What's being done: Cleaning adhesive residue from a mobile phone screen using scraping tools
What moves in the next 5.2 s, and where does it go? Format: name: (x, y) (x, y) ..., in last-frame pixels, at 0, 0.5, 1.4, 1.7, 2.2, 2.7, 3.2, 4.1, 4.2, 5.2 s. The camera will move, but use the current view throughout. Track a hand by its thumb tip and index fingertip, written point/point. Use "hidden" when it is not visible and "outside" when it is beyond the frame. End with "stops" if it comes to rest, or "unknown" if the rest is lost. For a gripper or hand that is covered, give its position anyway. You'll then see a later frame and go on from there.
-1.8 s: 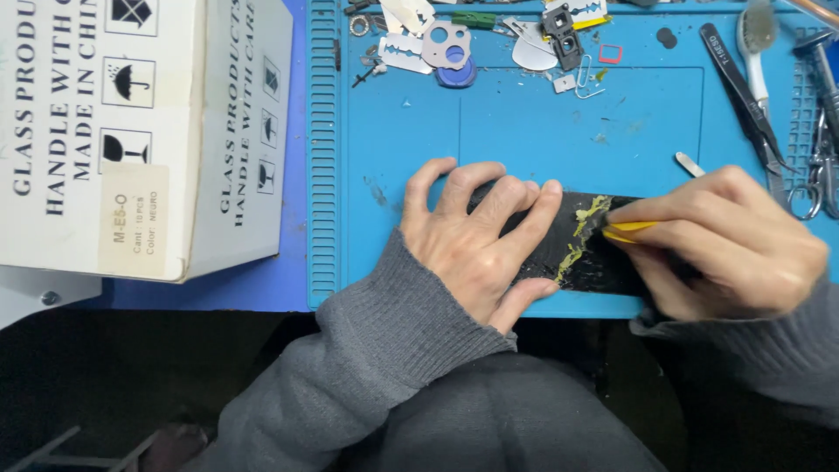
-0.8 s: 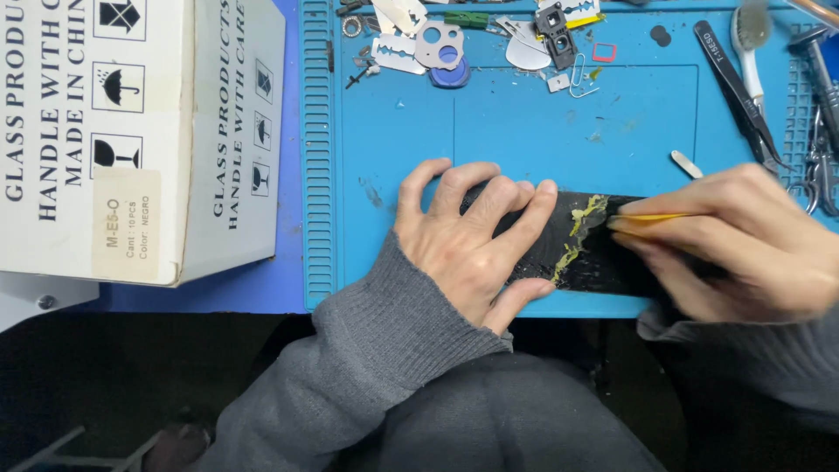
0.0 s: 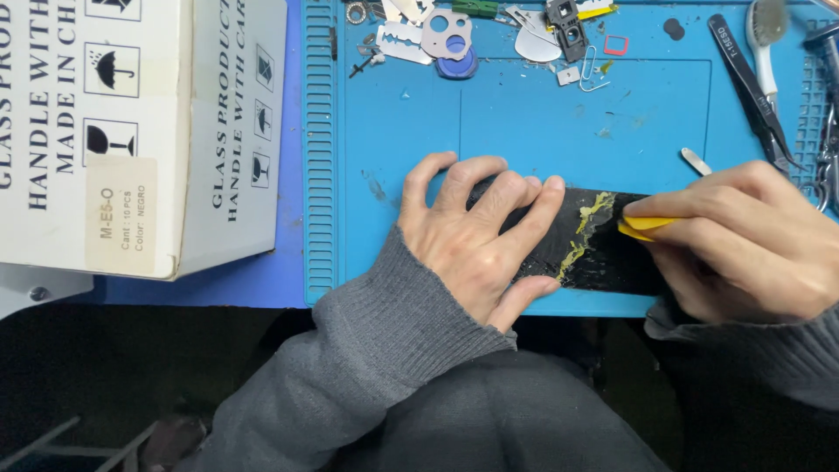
yellow scraper tool: (645, 227) (644, 231) (627, 228) (627, 231) (634, 229) (642, 230) (633, 233) (640, 228) (626, 223) (642, 228)
right hand: (657, 230)/(651, 229) (653, 233)/(634, 225) (634, 219)/(623, 230) (633, 223)/(626, 235) (633, 224)/(623, 225) (644, 224)/(633, 228) (639, 238)/(626, 230) (633, 227)/(634, 227) (623, 214)/(617, 220) (640, 239)/(638, 228)

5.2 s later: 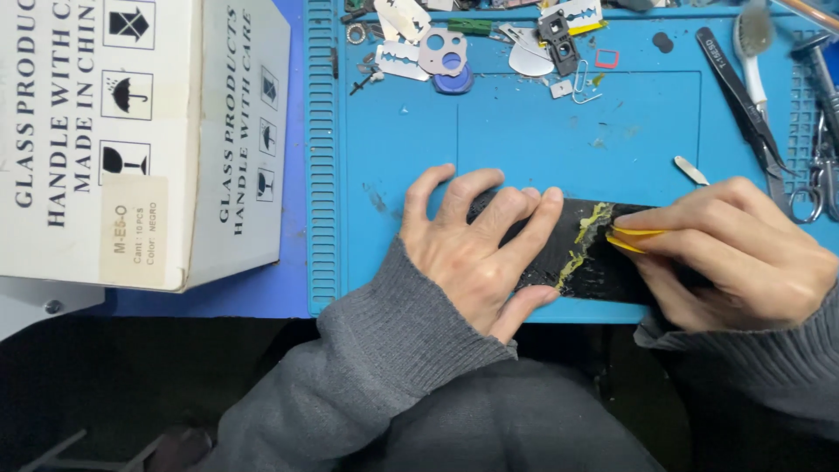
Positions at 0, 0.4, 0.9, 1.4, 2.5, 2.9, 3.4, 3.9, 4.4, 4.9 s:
yellow scraper tool: (634, 237) (619, 225) (623, 228) (635, 233) (626, 242) (636, 235) (653, 239) (643, 227) (638, 233) (627, 230)
left hand: (553, 295)/(553, 195) (561, 291)/(553, 195) (551, 295)/(551, 196) (553, 295)/(554, 195) (555, 302)/(564, 202) (555, 290)/(559, 198) (553, 289)/(560, 191) (549, 289)/(570, 202) (550, 293)/(564, 200) (548, 294)/(563, 202)
right hand: (632, 248)/(630, 237) (612, 220)/(617, 228) (612, 239)/(615, 225) (626, 234)/(633, 235) (627, 254)/(623, 243) (630, 241)/(621, 237) (644, 245)/(645, 245) (634, 240)/(639, 230) (631, 231)/(629, 230) (624, 225)/(620, 232)

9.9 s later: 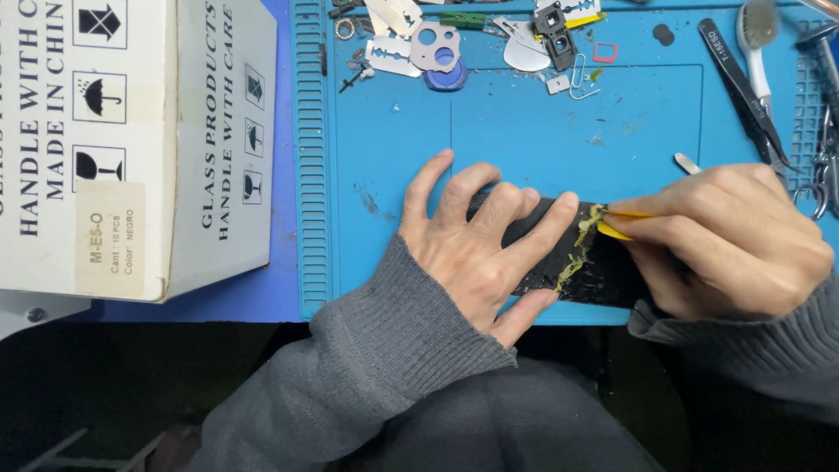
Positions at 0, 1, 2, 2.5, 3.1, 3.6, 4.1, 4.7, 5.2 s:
yellow scraper tool: (623, 223) (621, 217) (640, 222) (630, 222) (639, 228) (625, 217) (616, 218) (665, 222) (660, 225)
right hand: (622, 239)/(620, 231) (620, 218)/(620, 225) (640, 221)/(643, 226) (635, 225)/(638, 231) (641, 233)/(654, 242) (623, 227)/(637, 232) (611, 219)/(618, 220) (648, 232)/(640, 222) (645, 254)/(632, 220)

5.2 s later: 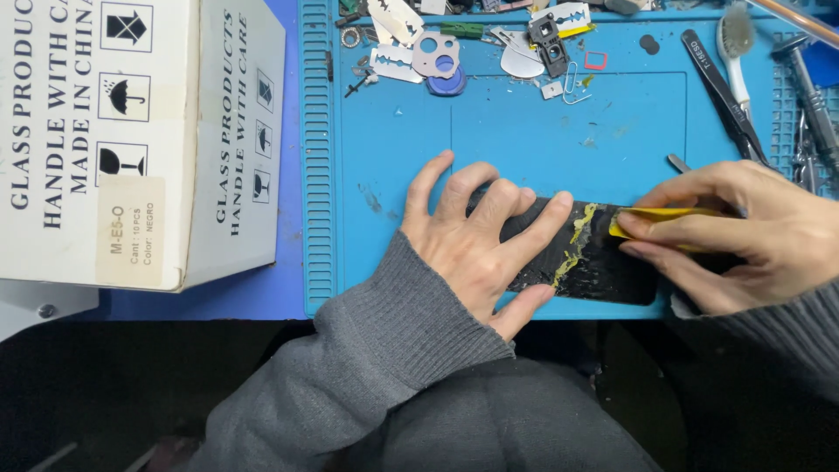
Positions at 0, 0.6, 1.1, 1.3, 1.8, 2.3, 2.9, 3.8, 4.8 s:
yellow scraper tool: (649, 220) (645, 210) (624, 213) (620, 212) (613, 208) (612, 214) (611, 207) (618, 211) (604, 206)
right hand: (635, 249)/(623, 216) (638, 230)/(629, 217) (622, 207)/(627, 215) (624, 208)/(622, 212) (610, 213)/(613, 210) (614, 210)/(612, 218) (612, 198)/(614, 209) (621, 212)/(622, 209) (604, 199)/(610, 205)

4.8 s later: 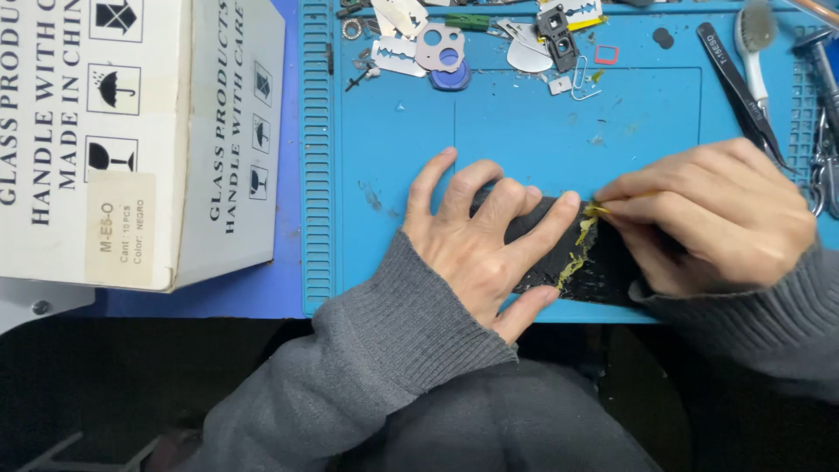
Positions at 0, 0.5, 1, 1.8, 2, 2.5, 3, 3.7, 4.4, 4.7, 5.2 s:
yellow scraper tool: (610, 207) (619, 211) (634, 211) (623, 210) (603, 208) (609, 211) (626, 211) (626, 213) (601, 211) (609, 213) (596, 212)
right hand: (610, 201)/(616, 207) (620, 200)/(624, 215) (644, 214)/(635, 214) (629, 210)/(620, 215) (615, 208)/(608, 212) (619, 213)/(611, 213) (624, 208)/(623, 211) (629, 213)/(626, 216) (616, 219)/(604, 212) (624, 231)/(611, 215) (598, 219)/(598, 214)

